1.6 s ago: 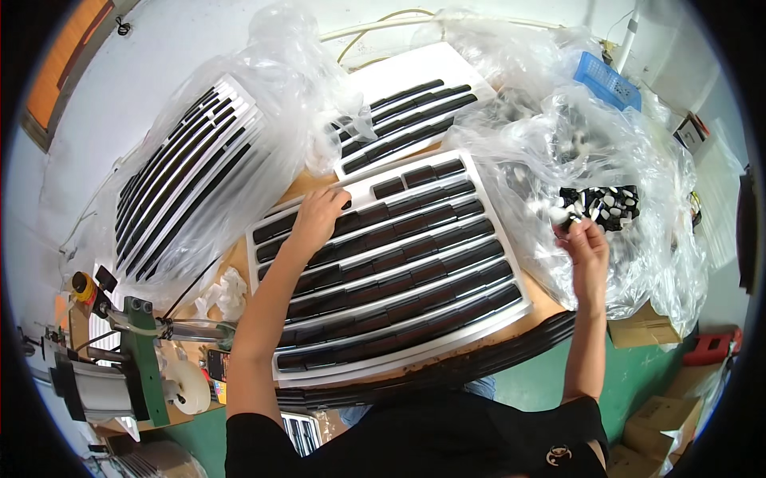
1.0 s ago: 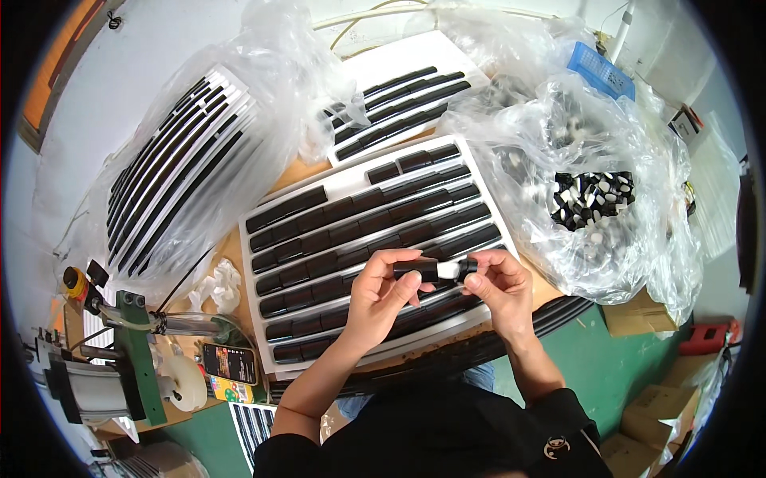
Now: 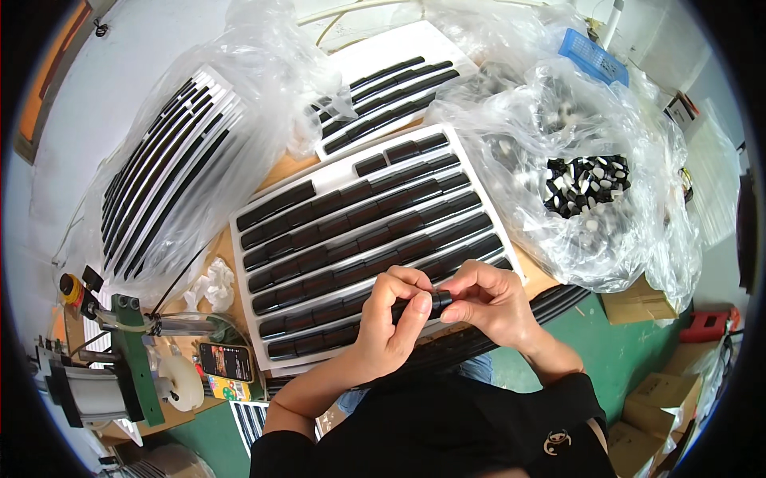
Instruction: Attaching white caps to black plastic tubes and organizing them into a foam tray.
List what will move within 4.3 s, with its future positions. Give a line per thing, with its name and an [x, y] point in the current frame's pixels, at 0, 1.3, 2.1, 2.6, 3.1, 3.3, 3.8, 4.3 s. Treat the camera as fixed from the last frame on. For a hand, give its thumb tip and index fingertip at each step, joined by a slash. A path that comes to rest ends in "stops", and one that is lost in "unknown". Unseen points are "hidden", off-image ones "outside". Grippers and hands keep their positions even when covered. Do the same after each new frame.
black plastic tube: [414, 307] [346, 173] stops
black plastic tube: [304, 191] hidden [357, 246] [390, 311] [387, 322] [390, 323] [404, 295] [306, 187]
white-tipped cap with black base: hidden [599, 178] [439, 258] [427, 305] [420, 312] [422, 316] [423, 291] hidden
left hand: [427, 299]/[415, 296] [341, 167]/[329, 168] [348, 245]/[347, 229] [403, 315]/[390, 293] [405, 316]/[391, 305] [408, 317]/[395, 308] [411, 295]/[401, 283] [311, 188]/[297, 183]
right hand: [447, 313]/[445, 293] [600, 172]/[603, 177] [456, 264]/[454, 243] [432, 316]/[428, 287] [424, 323]/[418, 302] [425, 327]/[418, 306] [427, 298]/[422, 282] [572, 154]/[576, 150]

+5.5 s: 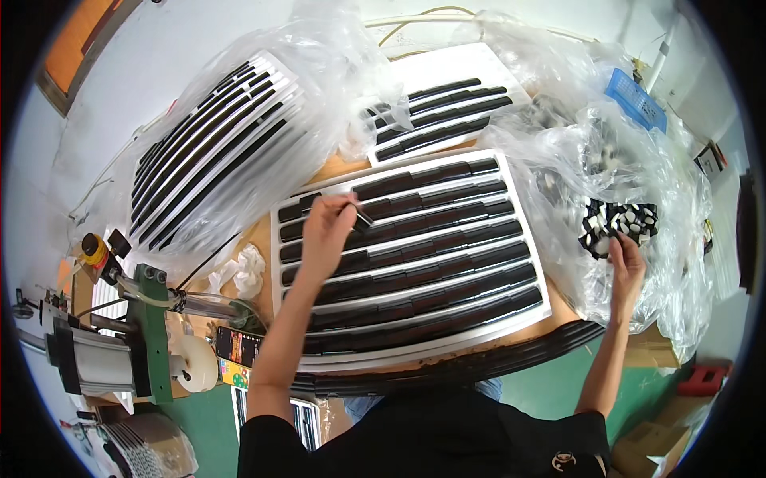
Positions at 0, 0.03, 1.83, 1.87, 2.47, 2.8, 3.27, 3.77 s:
black plastic tube: [360, 217] [373, 228] [449, 330] [449, 330] [431, 275] [335, 192] [347, 195] [343, 197]
white-tipped cap with black base: [610, 240] [605, 251] [468, 328] [467, 328] hidden hidden hidden hidden
left hand: [351, 211]/[348, 200] [360, 219]/[360, 209] [455, 322]/[446, 324] [455, 323]/[447, 324] [419, 278]/[415, 269] [331, 190]/[324, 184] [339, 196]/[332, 189] [313, 212]/[309, 195]
right hand: [615, 242]/[615, 234] [608, 243]/[606, 235] [471, 338]/[467, 318] [471, 339]/[466, 318] [545, 252]/[545, 235] [586, 210]/[597, 203] [605, 202]/[604, 202] [626, 227]/[615, 218]

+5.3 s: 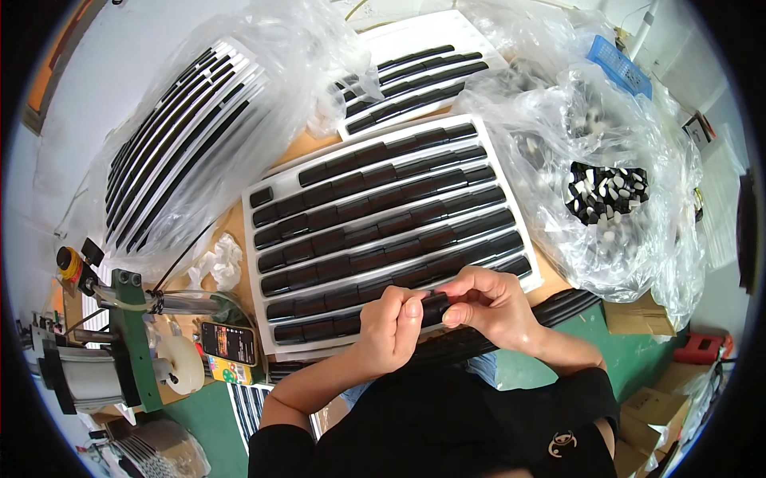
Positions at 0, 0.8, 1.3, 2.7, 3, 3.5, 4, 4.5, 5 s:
black plastic tube: [419, 310] [279, 181] [292, 183] [284, 183] stops
black plastic tube: [261, 197] hidden hidden [310, 227] [379, 256] [383, 271] [398, 293] [398, 303] [404, 278]
white-tipped cap with black base: hidden hidden hidden [567, 215] [431, 269] [437, 269] [431, 284] [430, 294] [430, 277]
left hand: [421, 301]/[421, 293] [275, 177]/[268, 175] [284, 178]/[276, 179] [306, 234]/[302, 211] [372, 258]/[366, 233] [389, 277]/[381, 257] [399, 285]/[395, 278] [399, 294]/[392, 287] [394, 264]/[392, 261]
right hand: [448, 313]/[441, 295] [609, 189]/[615, 187] [609, 189]/[614, 187] [582, 207]/[567, 199] [452, 265]/[436, 246] [453, 277]/[455, 251] [434, 295]/[432, 267] [431, 306]/[429, 281] [435, 275]/[424, 261]

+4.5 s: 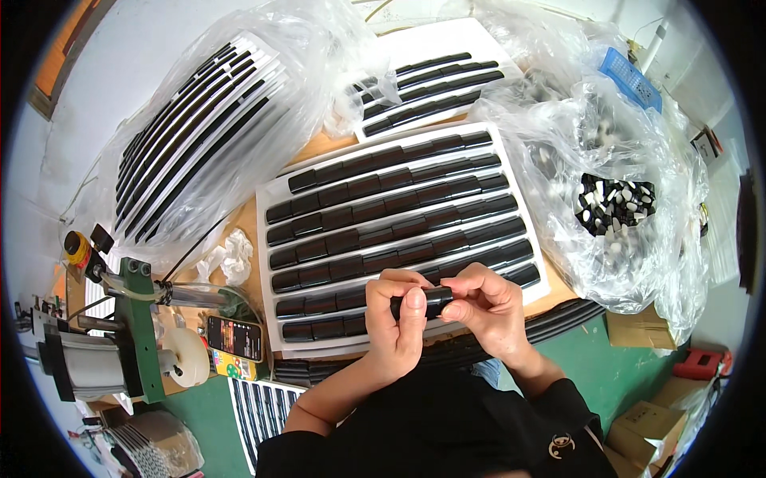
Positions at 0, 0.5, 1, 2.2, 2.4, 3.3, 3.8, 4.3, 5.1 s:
black plastic tube: [389, 157] [389, 157] [389, 157] [389, 157] [389, 157] [381, 160] [381, 159] [384, 147] [322, 346]
black plastic tube: [359, 165] [359, 165] [359, 165] [359, 165] [359, 165] [351, 169] [350, 169] [346, 158] [287, 365]
black plastic tube: [329, 173] [329, 173] [329, 173] [329, 173] [329, 173] [321, 180] [320, 181] [312, 176] [261, 394]
black plastic tube: [302, 182] [302, 182] [302, 182] [302, 182] [302, 182] [291, 194] [290, 196] [278, 195] [243, 425]
black plastic tube: [414, 305] [420, 281] [438, 304] [278, 191] [278, 191] [270, 198] [267, 202] [256, 202] [230, 430]
black plastic tube: [478, 140] [478, 140] [478, 140] [478, 140] [478, 140] [478, 140] [481, 133] [502, 119] [492, 247]
white-tipped cap with black base: [445, 298] [446, 280] hidden hidden hidden hidden hidden hidden hidden
white foam tray of black tubes: [396, 234] [396, 234] [396, 234] [396, 234] [396, 234] [379, 238] [381, 238] [383, 243] [349, 428]
left hand: [417, 296]/[409, 289] [412, 266]/[409, 264] [439, 286]/[434, 288] [260, 205]/[250, 198] [256, 273]/[245, 266] [273, 319]/[267, 322] [287, 319]/[278, 309] [283, 324]/[267, 308] outside
right hand: [445, 309]/[445, 284] [450, 279]/[440, 265] [470, 241]/[423, 252] [525, 176]/[524, 171] [505, 141]/[508, 137] [489, 134]/[490, 124] [485, 139]/[485, 118] [503, 123]/[504, 103] [514, 196]/[507, 156]

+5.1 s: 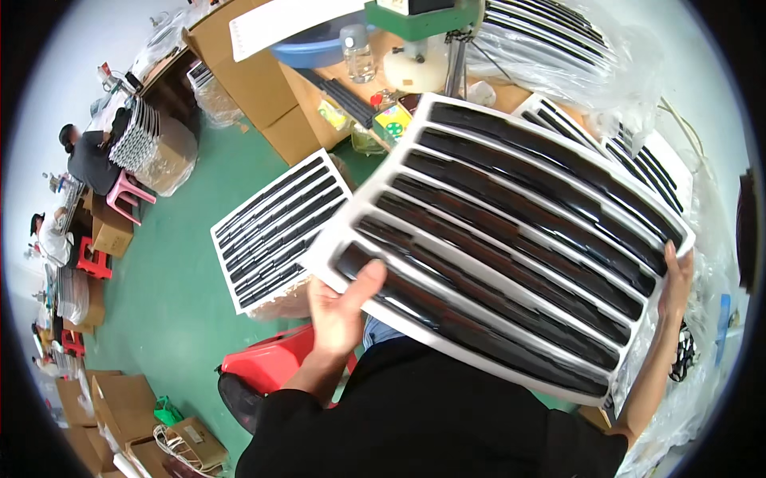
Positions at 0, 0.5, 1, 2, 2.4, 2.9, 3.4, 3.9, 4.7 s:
black plastic tube: [583, 166] [343, 139] [276, 168] [270, 189] [267, 193] [267, 193] [267, 193] [267, 193] hidden
black plastic tube: [552, 147] [305, 142] [254, 176] [256, 196] [253, 201] [253, 201] [253, 201] [253, 201] hidden
black plastic tube: [517, 133] [272, 149] [234, 186] [242, 206] [240, 211] [240, 211] [240, 211] [240, 211] hidden
black plastic tube: [482, 122] [247, 152] [215, 197] [230, 218] [229, 223] [229, 223] [229, 223] [229, 223] hidden
black plastic tube: [448, 114] [222, 162] [196, 204] [217, 224] [218, 227] [218, 227] [218, 227] [218, 227] hidden
black plastic tube: [670, 234] [463, 142] [321, 144] [312, 161] [317, 191] [317, 191] [317, 191] [317, 192] [313, 161]
white foam tray of black tubes: [509, 239] [277, 253] [255, 211] [278, 196] [276, 196] [282, 201] [278, 195] [443, 171] [443, 171]
left hand: [378, 266]/[364, 233] [180, 289]/[174, 275] [191, 300]/[186, 292] [243, 300]/[235, 300] [235, 307]/[242, 310] [233, 312]/[237, 314] [229, 296]/[224, 298] [319, 198]/[321, 186] [315, 166]/[312, 156]
right hand: [672, 246]/[678, 231] [479, 148]/[482, 129] [322, 154]/[332, 139] [314, 163]/[321, 151] [328, 167]/[334, 157] [371, 210]/[374, 212] [371, 208]/[374, 210] [393, 238]/[392, 237] [436, 251]/[433, 247]

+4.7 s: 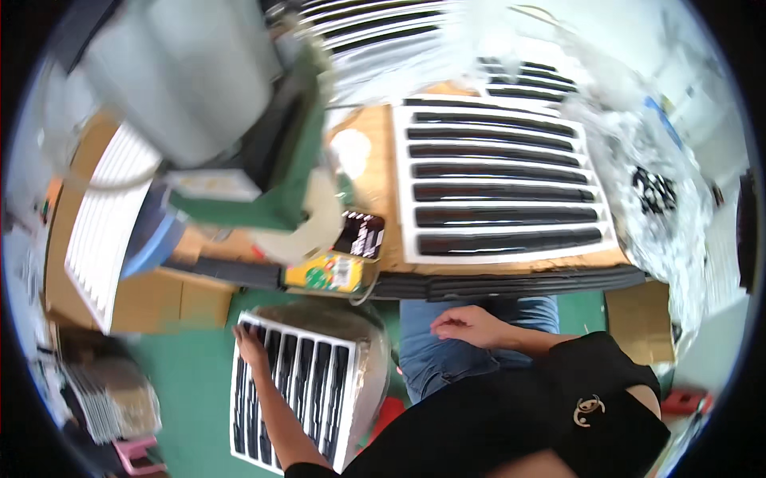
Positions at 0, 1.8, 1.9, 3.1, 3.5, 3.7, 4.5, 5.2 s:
black plastic tube: hidden [590, 243] [590, 243] [589, 204] [588, 205] [592, 205] [588, 146] [576, 107]
white-tipped cap with black base: hidden [652, 211] [654, 211] [600, 216] [596, 212] [601, 211] hidden hidden
clear plastic bag over trays: [401, 48] [401, 48] [401, 48] [401, 48] [401, 48] [401, 48] [401, 48] [394, 30]
left hand: [252, 331]/[239, 325] [587, 253]/[596, 248] [588, 255]/[596, 250] [590, 205]/[578, 192] [593, 210]/[588, 194] [595, 208]/[589, 194] [571, 126]/[567, 107] [448, 70]/[450, 58]
right hand: [440, 332]/[432, 328] [651, 214]/[655, 209] [654, 211]/[657, 208] [600, 223]/[602, 210] [597, 221]/[596, 204] [600, 220]/[602, 203] [602, 147]/[593, 145] [587, 110]/[583, 109]

